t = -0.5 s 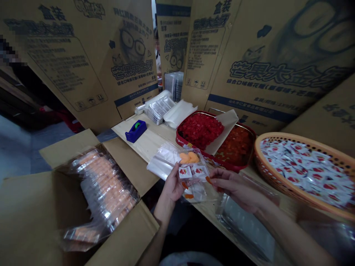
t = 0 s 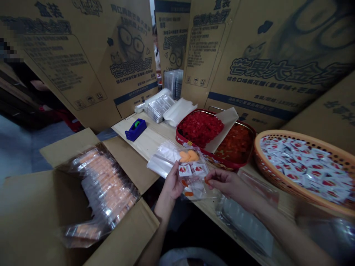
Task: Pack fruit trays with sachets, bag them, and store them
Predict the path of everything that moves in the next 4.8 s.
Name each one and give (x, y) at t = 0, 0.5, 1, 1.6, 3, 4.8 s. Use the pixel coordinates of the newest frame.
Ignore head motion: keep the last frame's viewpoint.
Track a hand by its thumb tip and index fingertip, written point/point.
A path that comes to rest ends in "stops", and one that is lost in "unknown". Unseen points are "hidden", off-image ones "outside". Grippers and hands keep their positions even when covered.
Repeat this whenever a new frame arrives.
clear plastic fruit tray: (192, 174) (193, 173) (193, 173) (192, 173) (199, 181) (233, 214)
clear plastic tray lid: (247, 214) (247, 214) (247, 214) (247, 214) (249, 211) (253, 227)
wrapped orange candy: (207, 180) (205, 186) (206, 185) (204, 182) (213, 196) (247, 239)
left hand: (178, 161)/(187, 161) (179, 161)/(187, 161) (179, 162)/(187, 161) (178, 161)/(186, 160) (183, 166)/(192, 165) (213, 185)/(224, 184)
right hand: (206, 179)/(207, 179) (213, 182)/(206, 177) (209, 185)/(209, 188) (203, 183)/(203, 181) (249, 177)/(248, 172) (214, 161)/(212, 161)

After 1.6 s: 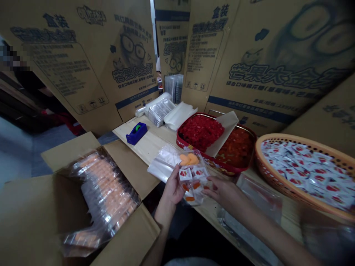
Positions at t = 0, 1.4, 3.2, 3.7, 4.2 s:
clear plastic fruit tray: (193, 177) (201, 186) (236, 222) (259, 224) (281, 228)
clear plastic tray lid: (251, 214) (255, 222) (267, 245) outside outside
wrapped orange candy: (206, 188) (215, 202) (251, 249) (277, 259) (290, 259)
left hand: (179, 166)/(187, 165) (184, 170)/(193, 170) (215, 191)/(226, 190) (241, 204)/(247, 194) unknown
right hand: (205, 188)/(204, 187) (251, 182)/(250, 177) (215, 166)/(214, 166) (267, 199)/(257, 195) (311, 217)/(297, 208)

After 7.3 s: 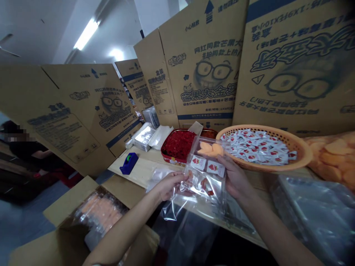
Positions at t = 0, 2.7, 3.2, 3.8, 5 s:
clear plastic fruit tray: (206, 171) outside hidden hidden hidden
clear plastic tray lid: (206, 171) outside hidden hidden hidden
clear plastic bag: (186, 198) outside hidden hidden hidden
left hand: (189, 175)/(190, 178) outside unknown

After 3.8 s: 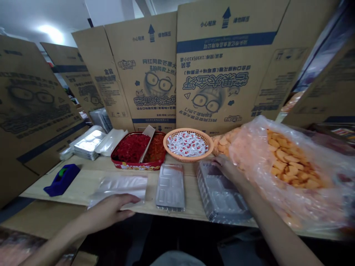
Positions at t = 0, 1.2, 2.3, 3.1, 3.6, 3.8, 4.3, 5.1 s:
left hand: (131, 213)/(139, 202) (214, 184)/(207, 170) (209, 173)/(208, 174) (209, 174)/(208, 174) (212, 181)/(202, 169) (207, 181)/(198, 172) (224, 182)/(210, 174) (219, 181)/(211, 171)
right hand: (213, 161)/(212, 164) (215, 159)/(210, 158) (216, 158)/(212, 158) (216, 158)/(212, 159) (215, 158)/(212, 159) (214, 158)/(211, 159) (232, 148)/(229, 146) (288, 150)/(281, 154)

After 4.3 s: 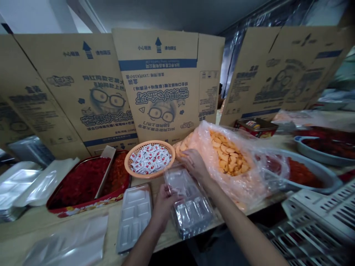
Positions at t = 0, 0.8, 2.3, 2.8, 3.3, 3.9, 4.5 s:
clear plastic fruit tray: (186, 194) (185, 194) (180, 193) (167, 201) (145, 215) (126, 217) (113, 218)
orange mango slice: hidden hidden (174, 177) (162, 181) (138, 192) (120, 196) (106, 199)
orange mango slice: hidden hidden hidden hidden (150, 184) (131, 192) (114, 193)
left hand: (182, 194)/(171, 188) (179, 193)/(174, 183) (172, 196)/(169, 183) (161, 202)/(160, 188) (137, 219)/(136, 198) (116, 222)/(119, 201) (104, 221)/(105, 205)
right hand: (185, 156)/(183, 154) (224, 146)/(222, 150) (223, 150)/(224, 149) unknown

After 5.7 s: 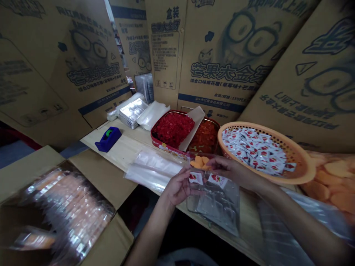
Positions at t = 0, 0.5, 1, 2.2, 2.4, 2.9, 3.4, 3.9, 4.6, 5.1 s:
clear plastic fruit tray: (206, 186) (186, 187) (170, 178) (167, 175) (164, 176) (163, 176) (165, 177) (167, 176) (167, 177) (174, 183)
orange mango slice: (196, 163) (179, 169) (161, 162) (155, 160) (154, 160) (154, 160) (154, 161) (155, 160) (159, 161) (165, 166)
orange mango slice: (205, 163) (187, 169) (168, 160) (161, 158) (161, 158) (160, 159) (160, 159) (162, 159) (165, 160) (172, 165)
pair of white and red sachets: (206, 179) (186, 187) (169, 175) (164, 170) (159, 173) (158, 172) (162, 171) (164, 171) (167, 172) (173, 178)
wrapped orange candies: hidden hidden hidden (174, 180) (162, 185) (159, 187) (169, 184) (170, 184) (166, 191) (179, 195)
left hand: (190, 171)/(194, 167) (170, 179)/(173, 172) (155, 173)/(156, 165) (152, 170)/(153, 164) (152, 170)/(153, 164) (152, 170)/(152, 164) (151, 170)/(153, 165) (151, 170)/(153, 164) (156, 171)/(157, 163) (161, 176)/(162, 169)
right hand: (210, 172)/(207, 169) (204, 151)/(200, 151) (198, 148)/(198, 148) (166, 174)/(168, 170) (154, 181)/(158, 178) (150, 182)/(157, 179) (173, 147)/(174, 145) (175, 143)/(174, 144) (174, 185)/(170, 186) (215, 167)/(213, 163)

